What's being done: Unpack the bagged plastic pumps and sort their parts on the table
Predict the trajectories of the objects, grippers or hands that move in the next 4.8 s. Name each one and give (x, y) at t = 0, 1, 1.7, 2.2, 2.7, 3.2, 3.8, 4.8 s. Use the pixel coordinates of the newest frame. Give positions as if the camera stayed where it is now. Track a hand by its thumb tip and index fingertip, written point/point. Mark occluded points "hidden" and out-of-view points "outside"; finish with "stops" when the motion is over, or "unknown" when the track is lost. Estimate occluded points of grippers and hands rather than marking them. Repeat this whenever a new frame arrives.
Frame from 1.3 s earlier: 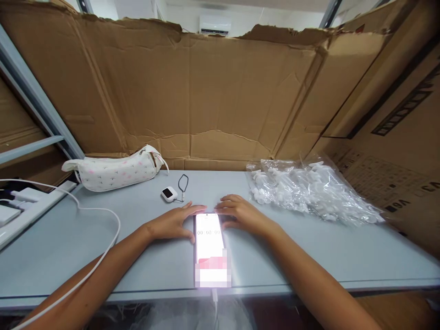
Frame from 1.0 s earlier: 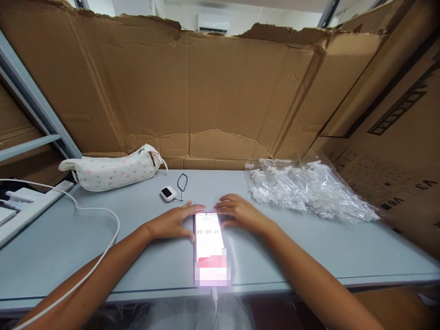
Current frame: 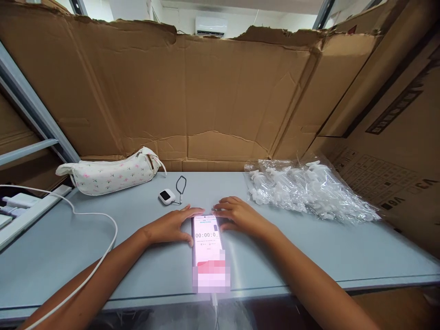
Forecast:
small white device with lanyard: (166, 196) (166, 196) (140, 199) (123, 202) (130, 199) stops
clear plastic bag: hidden hidden hidden hidden hidden hidden (246, 185) (208, 190)
left hand: (193, 246)/(204, 213) (192, 245)/(205, 213) (177, 203)/(182, 197) (155, 196)/(150, 191) (207, 168)/(206, 167) (181, 187)/(182, 187) (184, 205)/(188, 205) (189, 207)/(196, 198)
right hand: (219, 230)/(211, 215) (220, 233)/(211, 215) (225, 217)/(217, 207) (257, 186)/(259, 181) (252, 192)/(254, 185) (248, 194)/(252, 184) (265, 188)/(269, 179) (232, 201)/(223, 191)

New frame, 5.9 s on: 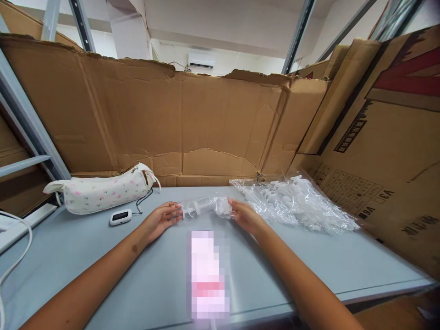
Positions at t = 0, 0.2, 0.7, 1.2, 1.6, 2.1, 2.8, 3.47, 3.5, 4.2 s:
clear plastic bag: (205, 207) (205, 207) (208, 206) (238, 197) (241, 196) (233, 196) (218, 193) stops
clear syringe pump with white plunger: (197, 207) (197, 207) (192, 206) (183, 202) (177, 198) (180, 197) stops
small white plastic nozzles: (222, 207) (221, 208) (226, 208) (250, 203) (254, 208) (244, 200) (218, 203) (204, 209) (204, 209) (204, 215)
left hand: (176, 208)/(178, 207) (183, 214)/(187, 202) (172, 217)/(178, 209) (164, 210)/(162, 213) (162, 210)/(159, 214) (181, 214)/(183, 206) (193, 208)/(191, 211) (195, 214)/(192, 208) (195, 214)/(192, 208) (192, 218)/(191, 213)
right hand: (228, 200)/(222, 199) (227, 205)/(223, 194) (232, 203)/(231, 192) (251, 194)/(252, 185) (256, 192)/(257, 183) (250, 195)/(248, 184) (245, 199)/(243, 182) (244, 193)/(239, 185) stops

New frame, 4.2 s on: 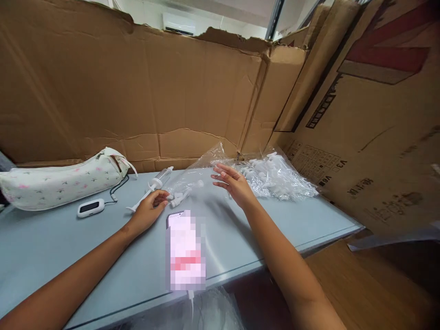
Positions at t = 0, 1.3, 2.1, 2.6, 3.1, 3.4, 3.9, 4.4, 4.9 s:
clear plastic bag: (196, 174) (203, 171) (222, 155) (196, 183) (179, 206) (179, 201) (171, 187) (173, 199) (181, 208)
left hand: (169, 201)/(169, 197) (173, 206)/(176, 197) (169, 206)/(173, 200) (155, 188)/(165, 182) (174, 207)/(177, 187) (169, 205)/(170, 184) (167, 202)/(157, 174) (165, 203)/(155, 172) (170, 219)/(167, 181)
right hand: (220, 172)/(217, 166) (207, 181)/(204, 172) (223, 169)/(219, 162) (203, 187)/(195, 187) (193, 191)/(192, 197) (196, 188)/(196, 190) (188, 201)/(186, 205) (194, 192)/(191, 192) (195, 199)/(200, 168)

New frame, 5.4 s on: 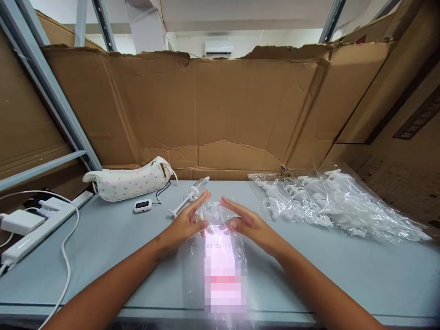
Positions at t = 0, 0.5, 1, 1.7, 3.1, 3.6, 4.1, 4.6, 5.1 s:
clear plastic bag: (217, 240) (210, 229) (216, 222) (219, 218) (219, 210) (215, 203) (215, 196) (219, 196) (190, 207)
clear syringe pump with white plunger: (192, 194) (192, 194) (192, 194) (192, 194) (192, 194) (192, 194) (192, 194) (193, 192) (174, 163)
left hand: (213, 220)/(210, 190) (205, 208)/(197, 179) (211, 218)/(212, 197) (212, 223)/(220, 225) (210, 210)/(213, 210) (207, 211)/(204, 198) (204, 223)/(213, 205) (186, 208)/(190, 199) (172, 187)/(172, 184)
right hand: (231, 224)/(222, 199) (230, 228)/(220, 202) (230, 215)/(224, 198) (237, 213)/(230, 191) (228, 225)/(216, 213) (234, 210)/(227, 198) (233, 213)/(230, 191) (237, 210)/(234, 190) (209, 217)/(206, 196)

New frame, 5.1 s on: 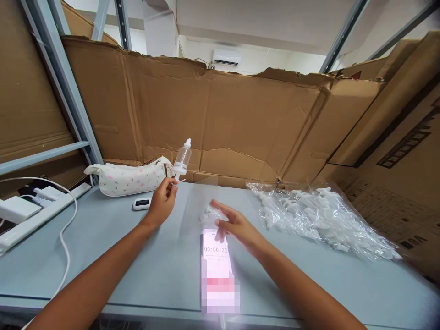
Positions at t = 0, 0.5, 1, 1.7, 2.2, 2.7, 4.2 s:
clear plastic bag: (199, 209) (176, 213) (165, 207) stops
clear syringe pump with white plunger: (181, 165) (186, 175) (212, 201) (223, 204) (222, 206) (227, 211) (225, 205)
left hand: (177, 188)/(178, 185) (182, 190)/(181, 188) (207, 220)/(209, 221) (200, 214)/(202, 202) (201, 213)/(199, 206) (204, 210)/(197, 226) (204, 211)/(201, 207)
right hand: (213, 221)/(209, 200) (188, 219)/(194, 195) (222, 211)/(213, 193) (232, 202)/(225, 203) (239, 195)/(229, 204) (242, 197)/(232, 200) (241, 193)/(231, 197)

